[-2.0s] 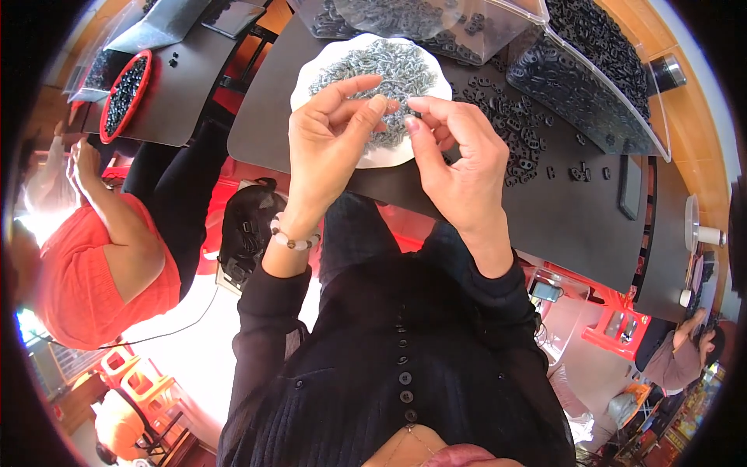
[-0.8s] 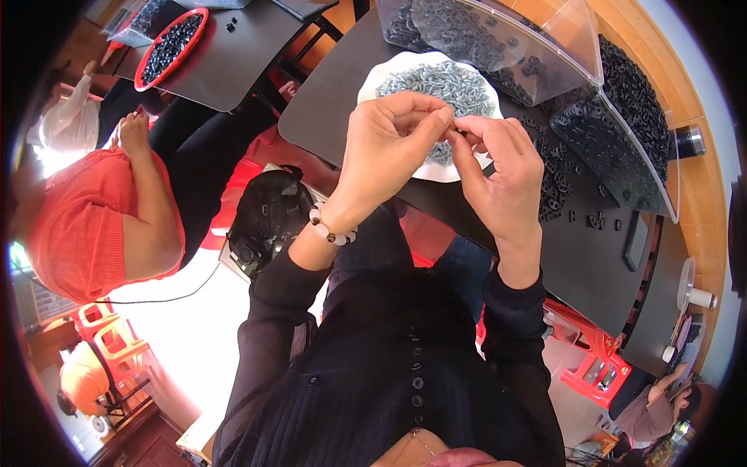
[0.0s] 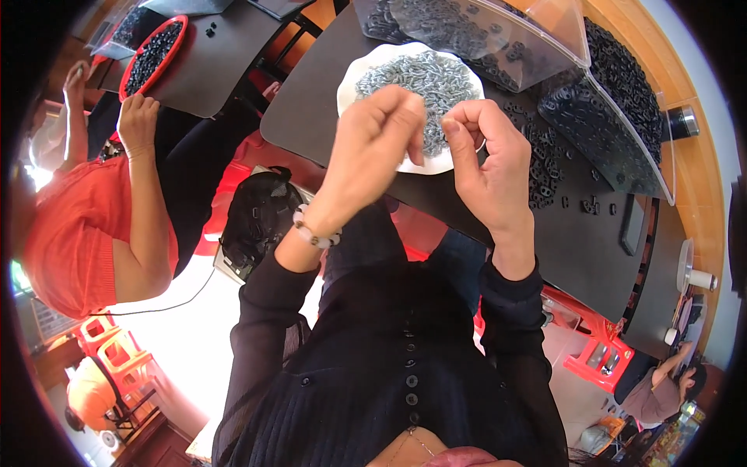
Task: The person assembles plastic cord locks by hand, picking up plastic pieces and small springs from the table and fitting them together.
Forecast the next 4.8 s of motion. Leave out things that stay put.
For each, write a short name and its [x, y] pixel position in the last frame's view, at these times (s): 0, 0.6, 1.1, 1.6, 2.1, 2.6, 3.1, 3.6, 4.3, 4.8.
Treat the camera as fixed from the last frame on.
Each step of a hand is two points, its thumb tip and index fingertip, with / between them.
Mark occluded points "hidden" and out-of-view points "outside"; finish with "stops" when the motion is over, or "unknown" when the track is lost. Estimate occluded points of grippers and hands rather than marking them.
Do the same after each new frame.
black plastic cord lock plunger: [450, 128] [458, 136] [492, 220] [486, 231] [494, 227] [489, 232] [536, 234] [533, 234] stops
small metal spring: hidden hidden [482, 220] [485, 221] [488, 222] [510, 227] [529, 231] [527, 231] stops
black oval cord lock housing: hidden [474, 177] [474, 177] [474, 177] [474, 177] [474, 177] [474, 177] [471, 177] [476, 197] [469, 200]
left hand: [424, 110]/[423, 124] [429, 136]/[430, 145] [478, 209]/[470, 225] [478, 226]/[473, 227] [479, 214]/[475, 224] [482, 227]/[480, 229] [469, 197]/[469, 176] [475, 186]/[464, 169] [472, 208]/[472, 189] [469, 213]/[467, 193]
right hand: [448, 124]/[452, 119] [464, 140]/[460, 125] [498, 224]/[500, 215] [492, 232]/[495, 227] [501, 225]/[502, 220] [496, 232]/[495, 226] [540, 238]/[543, 231] [538, 237]/[542, 230] stops

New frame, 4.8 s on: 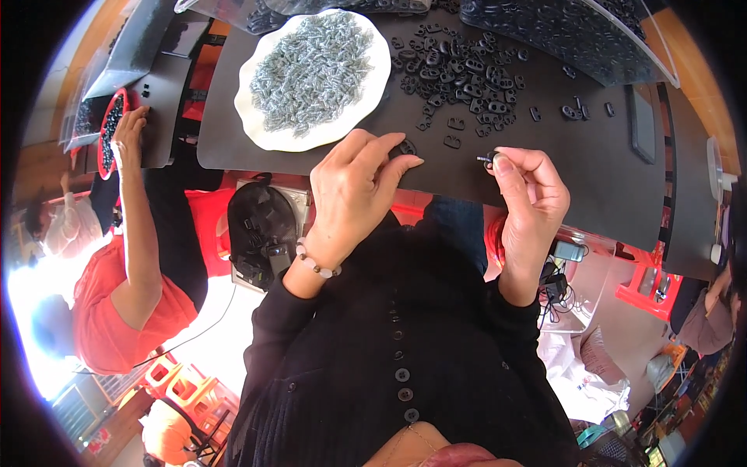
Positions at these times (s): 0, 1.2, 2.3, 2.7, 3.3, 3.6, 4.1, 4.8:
black plastic cord lock plunger: [489, 161] [480, 168] [454, 181] [451, 183] [445, 185] [438, 187] [454, 219] [461, 248]
small metal spring: [481, 159] [472, 164] [443, 179] [440, 181] [437, 186] hidden hidden hidden
black oval cord lock housing: [407, 147] [418, 158] [424, 180] [423, 183] [424, 186] [427, 190] [440, 220] [449, 249]
left hand: [413, 162]/[400, 141] [412, 174]/[422, 146] [421, 194]/[428, 162] [420, 193]/[429, 164] [419, 195]/[428, 166] [420, 199]/[430, 171] [427, 229]/[447, 194] [422, 243]/[460, 227]
right hand: [498, 160]/[499, 152] [489, 165]/[489, 156] [459, 180]/[462, 175] [455, 181]/[458, 176] [452, 185]/[455, 180] [442, 191]/[447, 186] [457, 220]/[432, 197] [462, 253]/[443, 243]

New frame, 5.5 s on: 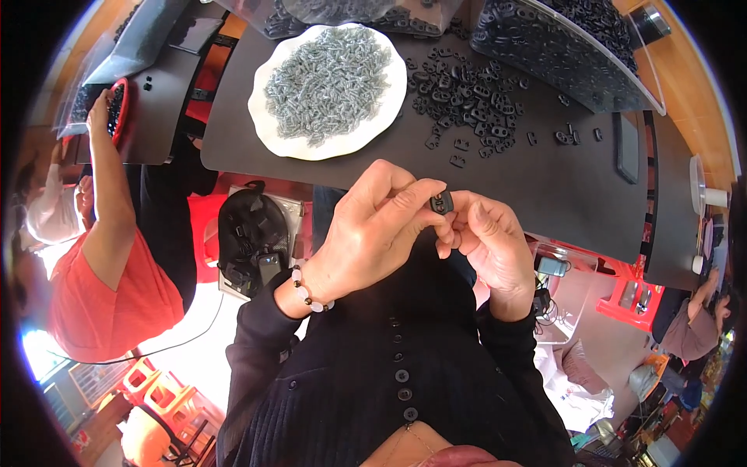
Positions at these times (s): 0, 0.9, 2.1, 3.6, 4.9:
black plastic cord lock plunger: [456, 161] [456, 161] [436, 144] [453, 149] [458, 177]
left hand: [426, 216]/[440, 185] outside [403, 175]/[410, 162] [351, 120]/[345, 108] [419, 166]/[419, 156]
right hand: [478, 202]/[434, 203] [470, 202]/[445, 205] [448, 153]/[440, 129] [461, 152]/[464, 152] [464, 178]/[462, 172]

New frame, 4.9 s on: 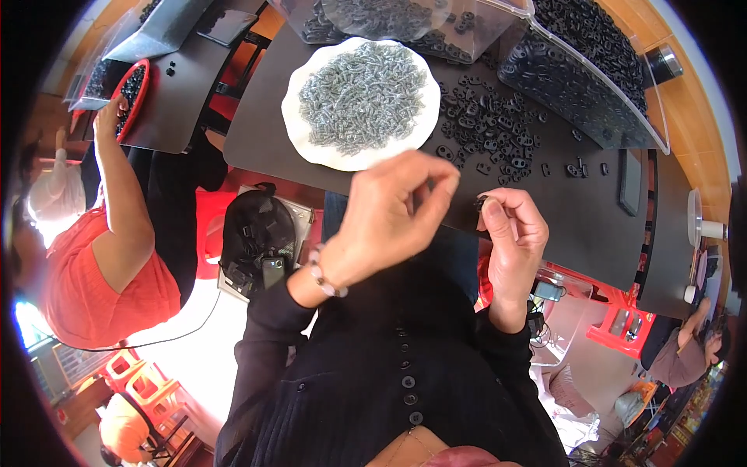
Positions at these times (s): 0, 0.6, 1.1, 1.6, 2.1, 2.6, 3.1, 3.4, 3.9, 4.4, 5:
black plastic cord lock plunger: [481, 203] [495, 203] [493, 193] [445, 172] [449, 197] [451, 208] [461, 207] [456, 207] [457, 208] [473, 206] [505, 215]
small metal spring: hidden hidden hidden hidden [439, 195] [445, 199] [449, 203] [452, 203] [456, 202] [460, 202] [496, 209]
left hand: [445, 189]/[446, 179] [407, 72]/[407, 67] [362, 87]/[365, 82] [379, 121]/[381, 105] [418, 194]/[429, 160] [429, 202]/[446, 172] [433, 199]/[438, 169] [437, 205]/[436, 196] [441, 204]/[439, 203] [444, 202]/[448, 200] [447, 171]/[437, 149]
right hand: [485, 204]/[483, 198] [498, 204]/[495, 200] [496, 195]/[491, 193] [452, 174]/[449, 173] [458, 195]/[453, 197] [456, 207]/[456, 211] [466, 204]/[461, 212] [463, 205]/[458, 211] [460, 207]/[457, 213] [477, 205]/[472, 214] [511, 213]/[504, 218]

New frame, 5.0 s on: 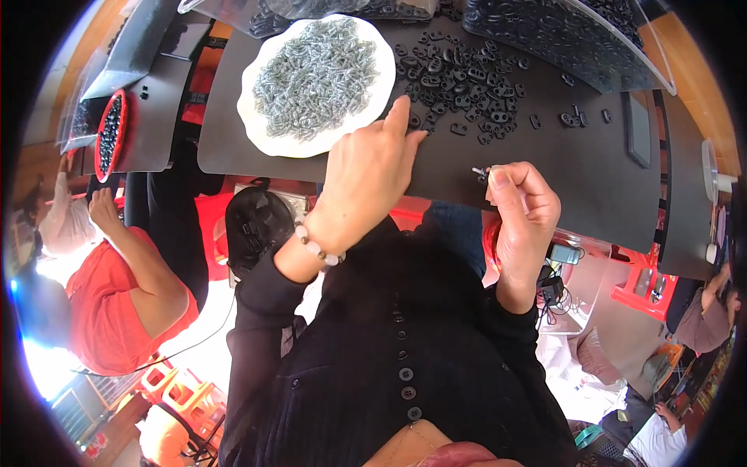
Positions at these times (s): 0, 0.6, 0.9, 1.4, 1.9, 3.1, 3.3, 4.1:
black plastic cord lock plunger: [484, 176] [484, 175] [484, 174] [484, 174] [486, 173] [465, 192] stops
small metal spring: [477, 170] [477, 170] [477, 170] [478, 169] [479, 167] [455, 187] stops
black oval cord lock housing: [414, 120] [412, 143] [413, 151] [420, 147] [424, 157] [435, 181] [435, 185] [431, 187]
left hand: [420, 136]/[406, 115] [417, 155]/[406, 134] [412, 164]/[399, 147] [415, 153]/[421, 136] [410, 170]/[425, 148] [431, 194]/[442, 164] [433, 196]/[442, 167] [431, 200]/[438, 169]
right hand: [495, 173]/[488, 180] [496, 172]/[488, 176] [493, 174]/[487, 176] [494, 171]/[487, 175] [494, 172]/[488, 174] [472, 186]/[474, 197] [471, 188]/[472, 199] [473, 193]/[473, 201]

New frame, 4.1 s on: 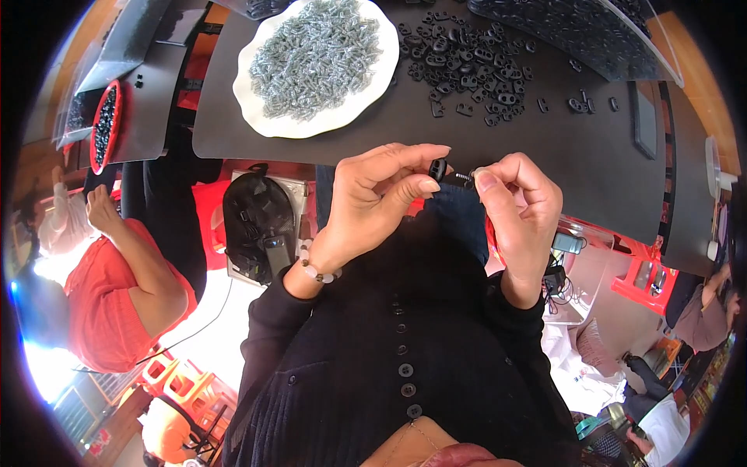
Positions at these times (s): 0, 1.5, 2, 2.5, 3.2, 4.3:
black plastic cord lock plunger: [470, 181] [461, 195] [459, 192] [470, 212] [470, 221] [463, 190]
black oval cord lock housing: [438, 169] [447, 195] [448, 191] [457, 211] [462, 222] [454, 192]
left hand: [437, 184]/[444, 152] [448, 210]/[455, 177] [448, 207]/[450, 173] [447, 220]/[459, 186] [439, 223]/[472, 200] [451, 212]/[457, 173]
right hand: [480, 177]/[480, 185] [466, 192]/[455, 193] [467, 188]/[466, 197] [483, 209]/[444, 201] [483, 220]/[449, 224] [477, 176]/[431, 180]

